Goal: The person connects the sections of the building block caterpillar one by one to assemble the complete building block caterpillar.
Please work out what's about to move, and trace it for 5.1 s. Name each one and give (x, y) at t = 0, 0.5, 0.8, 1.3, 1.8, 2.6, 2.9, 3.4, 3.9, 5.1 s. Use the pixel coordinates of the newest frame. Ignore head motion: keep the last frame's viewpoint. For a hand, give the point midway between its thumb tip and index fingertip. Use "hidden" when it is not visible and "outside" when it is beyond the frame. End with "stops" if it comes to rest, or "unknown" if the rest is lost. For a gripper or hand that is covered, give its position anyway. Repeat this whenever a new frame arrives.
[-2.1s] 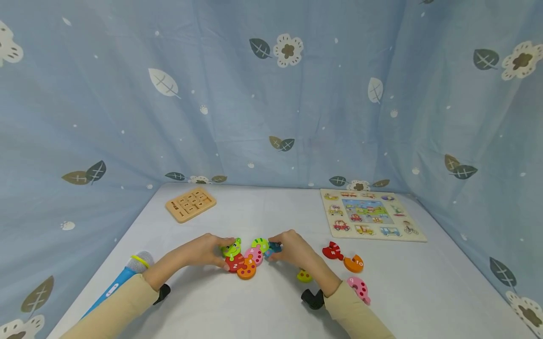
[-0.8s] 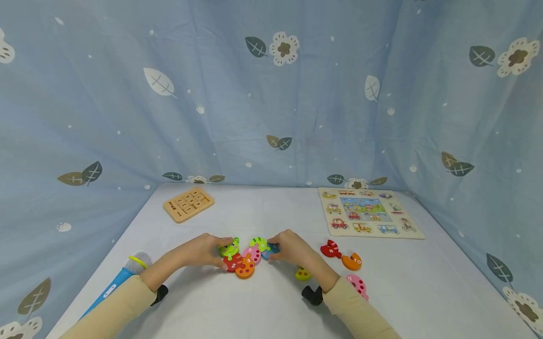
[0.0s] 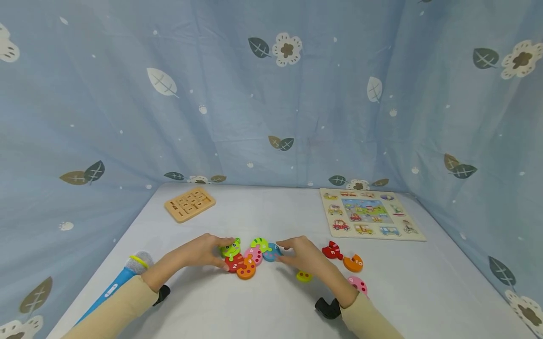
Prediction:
yellow caterpillar block: (305, 277) (305, 277) (305, 277) (305, 271) (304, 270) (296, 265) (292, 262) (287, 259) (283, 256) (283, 258)
right hand: (274, 255) (290, 261) (299, 267) (302, 273) (299, 273) (291, 267) (288, 265) unknown

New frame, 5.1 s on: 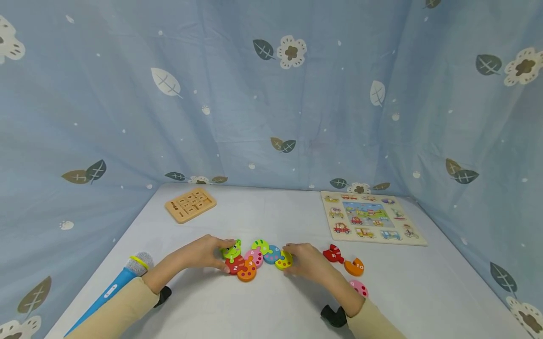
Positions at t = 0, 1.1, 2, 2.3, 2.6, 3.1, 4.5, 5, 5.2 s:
red caterpillar block: (333, 254) (333, 254) (332, 252) (331, 252) (329, 252) (316, 248) (296, 245) (294, 245) (291, 245)
right hand: (282, 264) (318, 246) (330, 258) (328, 257) (325, 256) (310, 251) (290, 250) stops

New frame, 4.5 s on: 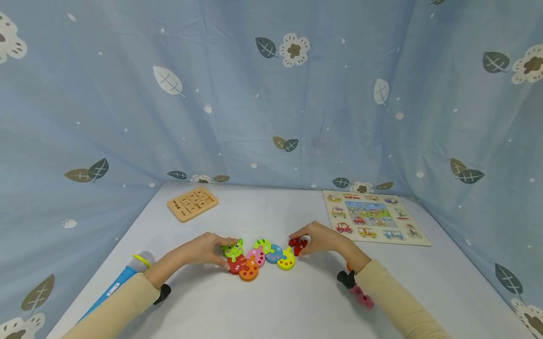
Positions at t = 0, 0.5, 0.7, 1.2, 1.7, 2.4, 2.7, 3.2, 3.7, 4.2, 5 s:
right hand: (292, 250) (290, 250) (289, 250) (287, 253) (286, 253) (306, 250) (318, 256) (339, 274) (356, 285) (363, 295) (357, 295)

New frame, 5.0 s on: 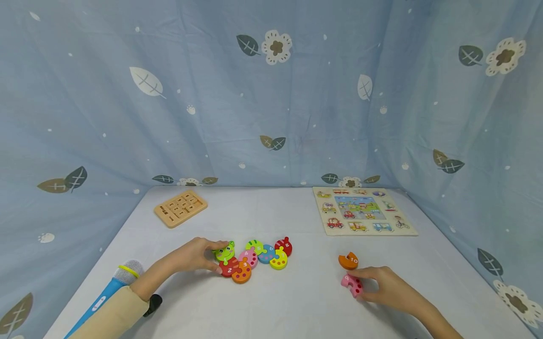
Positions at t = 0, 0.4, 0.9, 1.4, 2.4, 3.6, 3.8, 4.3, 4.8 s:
pink caterpillar block: (353, 285) (351, 285) (342, 273) (331, 262) (313, 243) (292, 235) (290, 236) stops
right hand: (351, 289) (351, 287) (341, 277) (332, 266) (310, 245) (289, 236) (288, 237) (287, 239) (285, 242)

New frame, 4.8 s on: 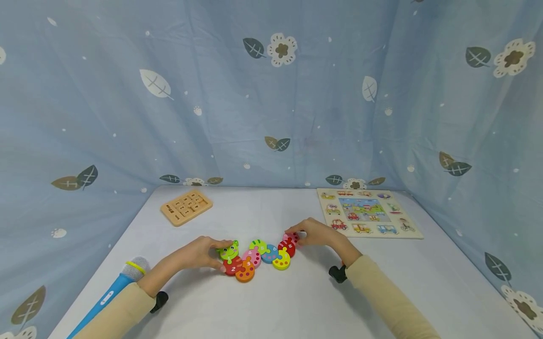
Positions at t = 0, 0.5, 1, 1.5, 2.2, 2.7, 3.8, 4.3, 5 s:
right hand: (289, 242) (292, 242) (299, 241) (309, 245) (322, 251) (331, 257) (356, 268) (352, 269) (338, 263)

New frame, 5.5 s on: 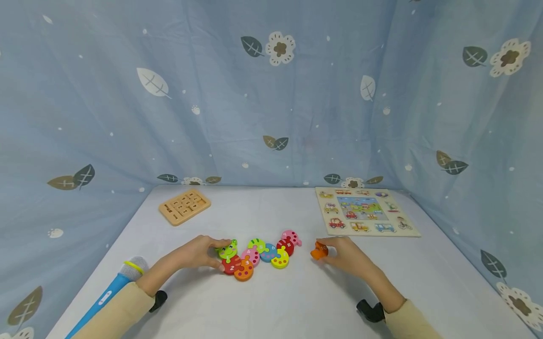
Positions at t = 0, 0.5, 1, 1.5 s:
orange caterpillar tail block: (320, 251) (308, 248) (306, 244) (303, 242)
right hand: (317, 254) (305, 251) (303, 247) (300, 245)

